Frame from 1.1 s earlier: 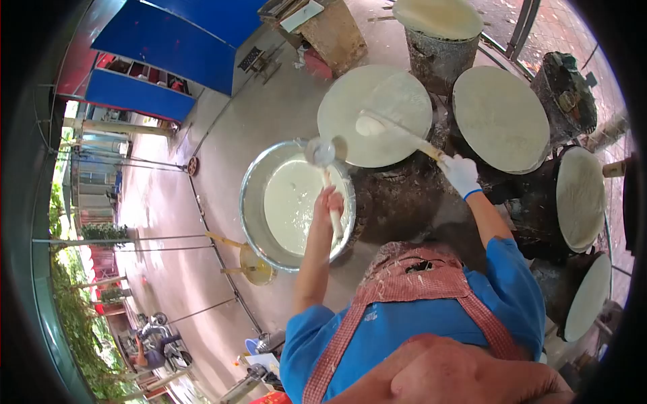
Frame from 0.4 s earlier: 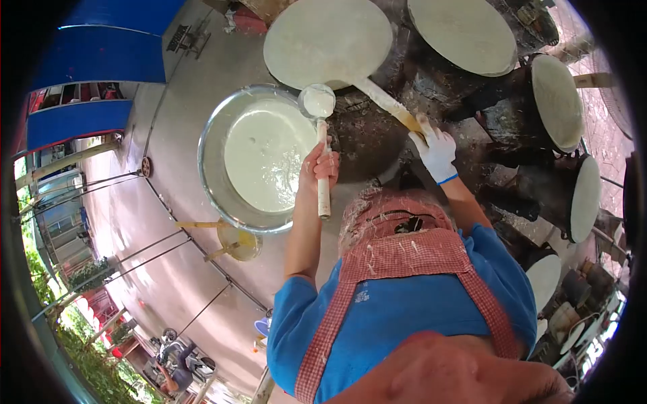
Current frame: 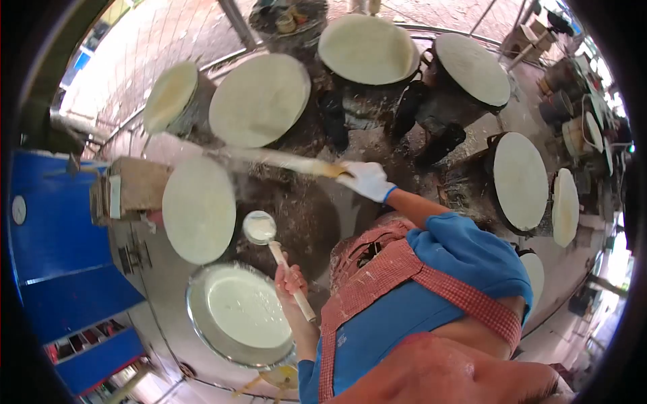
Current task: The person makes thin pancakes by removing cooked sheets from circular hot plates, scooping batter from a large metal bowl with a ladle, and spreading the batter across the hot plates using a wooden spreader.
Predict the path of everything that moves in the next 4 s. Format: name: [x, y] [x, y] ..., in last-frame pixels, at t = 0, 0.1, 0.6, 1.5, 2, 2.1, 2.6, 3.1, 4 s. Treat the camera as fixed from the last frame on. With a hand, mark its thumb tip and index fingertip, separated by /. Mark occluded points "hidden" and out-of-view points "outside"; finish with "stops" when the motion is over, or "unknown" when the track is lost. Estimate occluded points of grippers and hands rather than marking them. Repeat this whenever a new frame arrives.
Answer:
metal ladle with pale handle: [278, 257] [301, 234] [332, 176] [284, 246] [261, 247] [255, 243] [255, 247] [255, 321] outside
long wooden spreader: [288, 162] [355, 111] [377, 97] [214, 42] [198, 55] [196, 57] [189, 64] [189, 243] [180, 339]
thin round cooked pancake: [368, 48] [368, 48] [368, 48] [281, 15] [136, 89] [136, 92] [162, 98] [146, 134] [146, 134]
left hand: [279, 265]/[285, 252] [299, 245]/[306, 233] [329, 188]/[341, 176] [289, 255]/[288, 241] [268, 253]/[267, 245] [262, 251]/[261, 240] [262, 251]/[261, 242] [265, 318]/[258, 314] outside
right hand: [344, 179]/[343, 165] [389, 146]/[393, 136] [425, 85]/[418, 79] outside [159, 53]/[161, 54] [161, 61]/[162, 63] [188, 77]/[195, 78] [190, 214]/[189, 210] [202, 320]/[192, 309]

